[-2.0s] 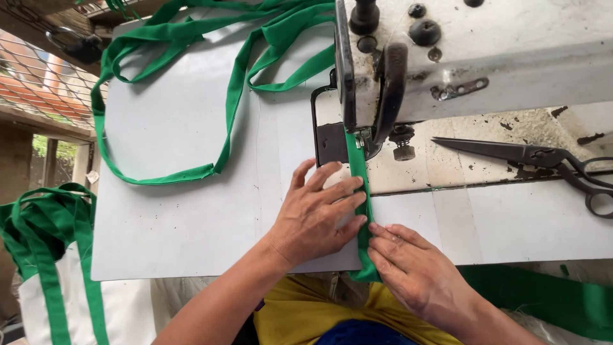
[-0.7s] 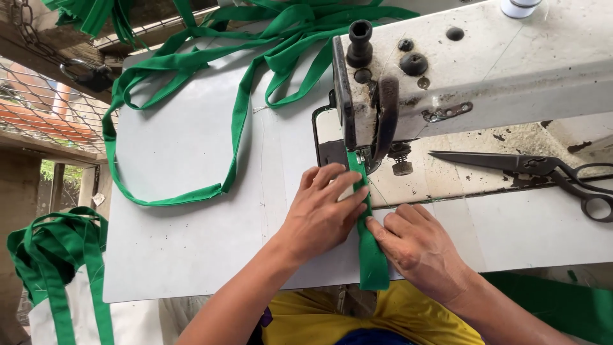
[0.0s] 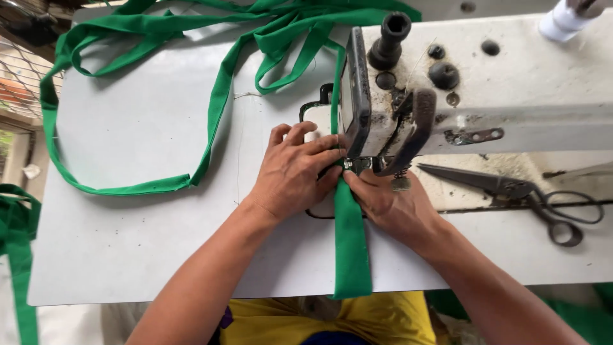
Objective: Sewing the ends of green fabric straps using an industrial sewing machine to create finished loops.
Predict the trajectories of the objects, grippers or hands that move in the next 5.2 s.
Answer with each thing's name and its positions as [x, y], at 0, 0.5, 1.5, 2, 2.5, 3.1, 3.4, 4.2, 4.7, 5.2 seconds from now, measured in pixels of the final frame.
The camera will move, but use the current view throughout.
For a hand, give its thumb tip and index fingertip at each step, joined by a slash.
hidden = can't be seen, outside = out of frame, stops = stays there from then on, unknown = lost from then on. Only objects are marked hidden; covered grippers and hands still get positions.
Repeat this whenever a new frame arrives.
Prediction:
long green fabric strap: [347, 196] [346, 191] [334, 240] [359, 300] [363, 307] [360, 310] [357, 305] [351, 315] [349, 310] [347, 328]
left hand: [342, 171]/[341, 158] [335, 171]/[336, 161] [295, 316]/[294, 310] outside outside outside outside outside outside outside
right hand: [353, 192]/[348, 180] [384, 286]/[383, 283] outside/[365, 322] outside outside outside outside outside outside outside

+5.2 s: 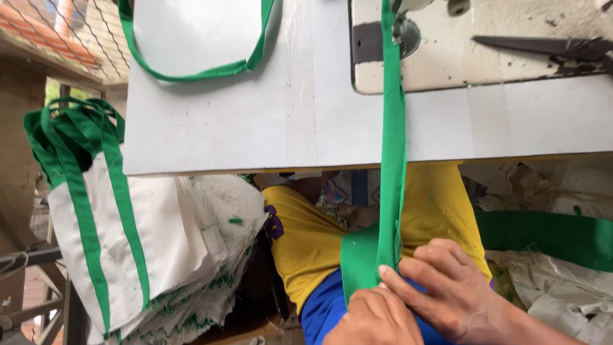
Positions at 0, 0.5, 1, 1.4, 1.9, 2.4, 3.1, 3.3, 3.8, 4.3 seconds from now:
long green fabric strap: [393, 172] [405, 159] [402, 144] [394, 139] [397, 136] [392, 152] [400, 181] [397, 157] stops
left hand: [376, 282]/[373, 286] [399, 190]/[378, 197] [415, 186]/[394, 192] [395, 185]/[386, 194] [394, 191]/[388, 200] [399, 224]/[392, 220] [418, 179]/[403, 184] [399, 113]/[386, 123] [394, 116]/[385, 124] [389, 127]/[385, 138]
right hand: [397, 295]/[385, 271] [409, 278]/[399, 271] [414, 276]/[404, 269] [408, 284]/[403, 269] [415, 291]/[404, 269] [401, 292]/[394, 269] [416, 293]/[394, 274] [404, 301]/[386, 275] [395, 297]/[381, 272] [400, 276]/[392, 268]

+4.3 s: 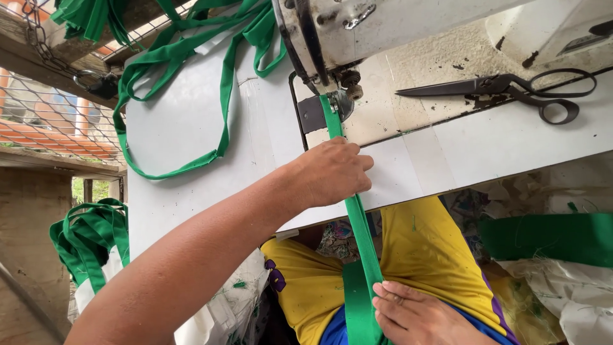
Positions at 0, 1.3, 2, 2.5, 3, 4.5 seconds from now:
long green fabric strap: [356, 211] [357, 203] [360, 204] [364, 204] [360, 208] [349, 194]
left hand: [348, 183]/[347, 194] [347, 151]/[343, 139] [331, 149]/[336, 136] [333, 133]/[337, 143] [355, 174]/[343, 144] [339, 166]/[335, 149]

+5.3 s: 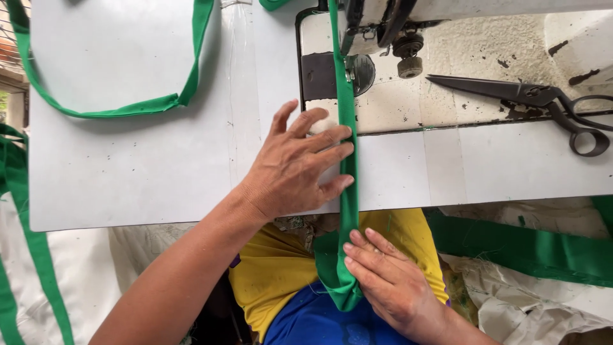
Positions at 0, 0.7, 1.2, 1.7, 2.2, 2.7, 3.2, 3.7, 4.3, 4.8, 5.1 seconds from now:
long green fabric strap: [349, 192] [352, 168] [348, 156] [347, 117] [349, 122] [348, 125] [344, 134] [351, 208] [366, 253] [358, 247] [360, 236]
left hand: [353, 177]/[349, 151] [355, 169]/[344, 139] [351, 177]/[345, 156] [348, 109]/[342, 89] [336, 96]/[339, 91] [340, 100]/[345, 93] [307, 268]/[306, 247] [356, 316]/[356, 272] outside [340, 315]/[345, 318] [361, 331]/[359, 333]
right hand: [356, 274]/[345, 259] [366, 235]/[352, 225] [368, 214]/[351, 202] [360, 142]/[347, 135] [372, 122]/[353, 116] [367, 124]/[353, 113] [353, 255]/[364, 225] [345, 299]/[343, 296] [402, 326]/[373, 302] [376, 319]/[386, 323] [373, 321]/[384, 330]

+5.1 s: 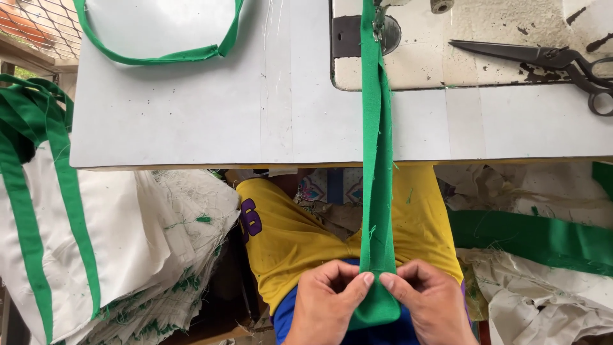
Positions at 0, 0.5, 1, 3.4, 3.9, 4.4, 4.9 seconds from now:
long green fabric strap: [377, 177] [373, 177] [367, 175] [383, 114] [381, 116] [386, 115] [384, 126]
left hand: [372, 276]/[370, 279] [376, 285]/[361, 298] [366, 282]/[359, 295] [388, 190]/[373, 181] [373, 178]/[363, 182] [383, 178]/[375, 189] [379, 206]/[365, 203]

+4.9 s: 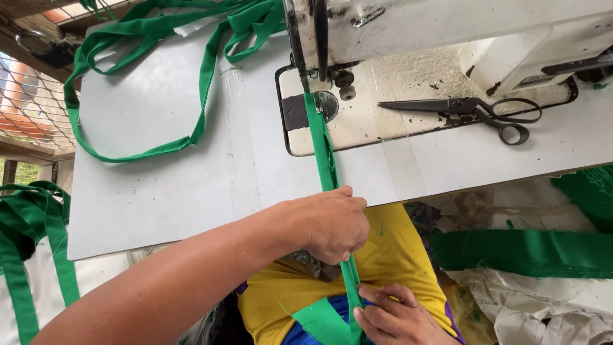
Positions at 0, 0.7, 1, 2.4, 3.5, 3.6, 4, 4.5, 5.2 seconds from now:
long green fabric strap: [330, 187] [332, 192] [333, 201] [334, 206] [332, 220] [331, 222] [337, 233] [334, 229] [334, 210]
left hand: [345, 254]/[332, 252] [349, 266]/[350, 257] [344, 253]/[342, 257] [326, 176]/[312, 188] [336, 189]/[317, 198] [338, 193]/[317, 200] [344, 198]/[329, 209] [337, 221]/[323, 216] [347, 213]/[334, 221]
right hand: [368, 328]/[355, 312] [368, 332]/[357, 316] [369, 335]/[357, 314] [364, 328]/[347, 314] [374, 299]/[353, 298] [374, 303]/[356, 293] [375, 313]/[359, 292] [373, 322]/[358, 300] [351, 323]/[353, 323]

